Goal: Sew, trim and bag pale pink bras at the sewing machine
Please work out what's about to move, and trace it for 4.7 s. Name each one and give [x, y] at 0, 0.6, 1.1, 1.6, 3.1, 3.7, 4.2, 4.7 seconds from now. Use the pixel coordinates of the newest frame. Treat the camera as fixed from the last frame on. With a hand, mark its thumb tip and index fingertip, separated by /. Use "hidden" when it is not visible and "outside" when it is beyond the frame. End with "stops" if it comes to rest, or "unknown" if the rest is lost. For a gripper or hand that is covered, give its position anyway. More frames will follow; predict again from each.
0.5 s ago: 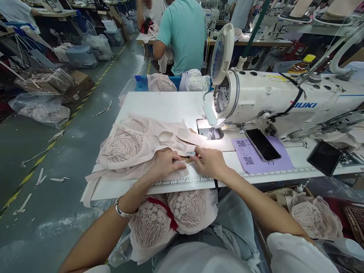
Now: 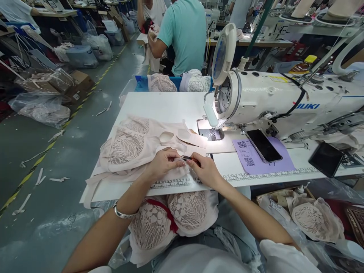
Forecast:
orange-handled thread snips: [190, 159] [196, 154] [193, 156] [202, 153] [197, 154] [202, 146] [199, 143] [202, 151]
pale pink lace bra: [136, 147] [136, 147] [138, 148] [140, 148] [143, 151] [144, 155] stops
left hand: [188, 162]/[182, 163] [187, 162]/[179, 164] [185, 154]/[178, 163] [186, 156]/[183, 163] [188, 163]/[182, 173] [191, 169]/[194, 160] [191, 168]/[194, 163] [192, 159]/[190, 154]
right hand: [187, 159]/[195, 166] [190, 156]/[196, 162] [187, 161]/[194, 167] [193, 152]/[195, 159] [193, 153]/[195, 155] [207, 146]/[207, 148] [202, 144]/[203, 147] [202, 156]/[206, 155]

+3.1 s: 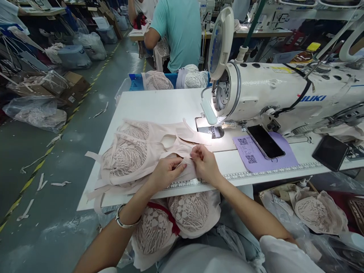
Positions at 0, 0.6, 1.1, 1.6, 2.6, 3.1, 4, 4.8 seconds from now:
orange-handled thread snips: [197, 154] [201, 145] [198, 142] [202, 150] [204, 146] [212, 145] [216, 166] [208, 161]
left hand: [187, 164]/[182, 175] [191, 169]/[194, 161] [191, 169]/[194, 163] [191, 159]/[190, 154] [192, 155]/[187, 156] [198, 158]/[189, 162] [199, 160]/[194, 161] [200, 165]/[195, 168]
right hand: [192, 153]/[194, 156] [207, 145]/[206, 147] [201, 143]/[202, 146] [202, 155]/[206, 154] [202, 148]/[207, 153] [204, 148]/[209, 155] [208, 167]/[213, 170] [199, 165]/[202, 168]

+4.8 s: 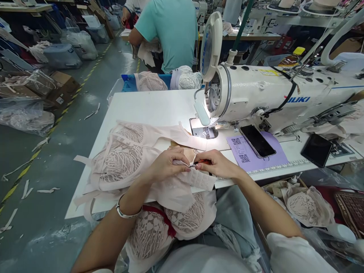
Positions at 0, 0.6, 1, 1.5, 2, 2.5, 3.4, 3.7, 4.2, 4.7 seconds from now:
orange-handled thread snips: [202, 162] [199, 153] [204, 142] [208, 134] [194, 136] [197, 137] [192, 142] [206, 138] [227, 160] [217, 161]
left hand: [194, 166]/[190, 169] [194, 167]/[188, 169] [188, 154]/[189, 155] [184, 139]/[184, 142] [178, 135]/[178, 135] [181, 137]/[184, 133] [180, 137]/[182, 133] [181, 137]/[178, 130] [195, 174]/[200, 167] [179, 142]/[178, 144]
right hand: [193, 166]/[197, 169] [200, 157]/[199, 164] [202, 147]/[204, 141] [203, 139]/[205, 147] [184, 139]/[188, 141] [192, 137]/[194, 141] [190, 140]/[194, 145] [203, 140]/[206, 141] [225, 162]/[220, 160] [215, 161]/[212, 162]

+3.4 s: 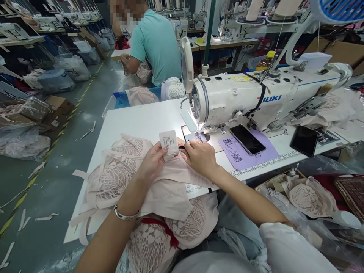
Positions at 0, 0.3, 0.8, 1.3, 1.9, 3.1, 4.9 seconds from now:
orange-handled thread snips: [184, 149] [197, 143] [219, 162] [210, 163] [193, 143] [210, 154] [210, 154]
pale pink lace bra: [130, 173] [130, 175] [134, 174] [133, 173] [133, 173] [133, 174] [39, 45]
left hand: [170, 146]/[173, 141] [172, 146]/[170, 139] [191, 180]/[195, 172] [171, 150]/[171, 152] [176, 154]/[177, 159] [107, 204]/[91, 188] outside
right hand: [182, 147]/[187, 151] [194, 146]/[198, 146] [218, 164]/[214, 163] [208, 165]/[206, 165] [185, 146]/[189, 148] [170, 178]/[163, 168] outside

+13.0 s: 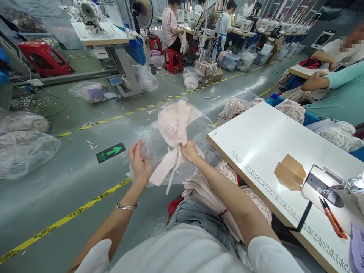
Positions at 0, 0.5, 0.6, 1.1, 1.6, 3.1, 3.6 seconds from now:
pale pink lace bra: [176, 133] [169, 163] hidden hidden hidden hidden hidden
clear plastic bag: [168, 155] [175, 157] [174, 160] [175, 144] [198, 155] [207, 147] hidden
bundle of pale pink bras tied with a red strip: [225, 197] [225, 197] [225, 197] [225, 197] [225, 197] [224, 207] hidden
left hand: [145, 155]/[140, 141] [154, 156]/[149, 140] [153, 155]/[148, 139] [163, 133]/[160, 119] [200, 132]/[201, 129] unknown
right hand: [180, 145]/[177, 147] [170, 159]/[170, 152] unknown

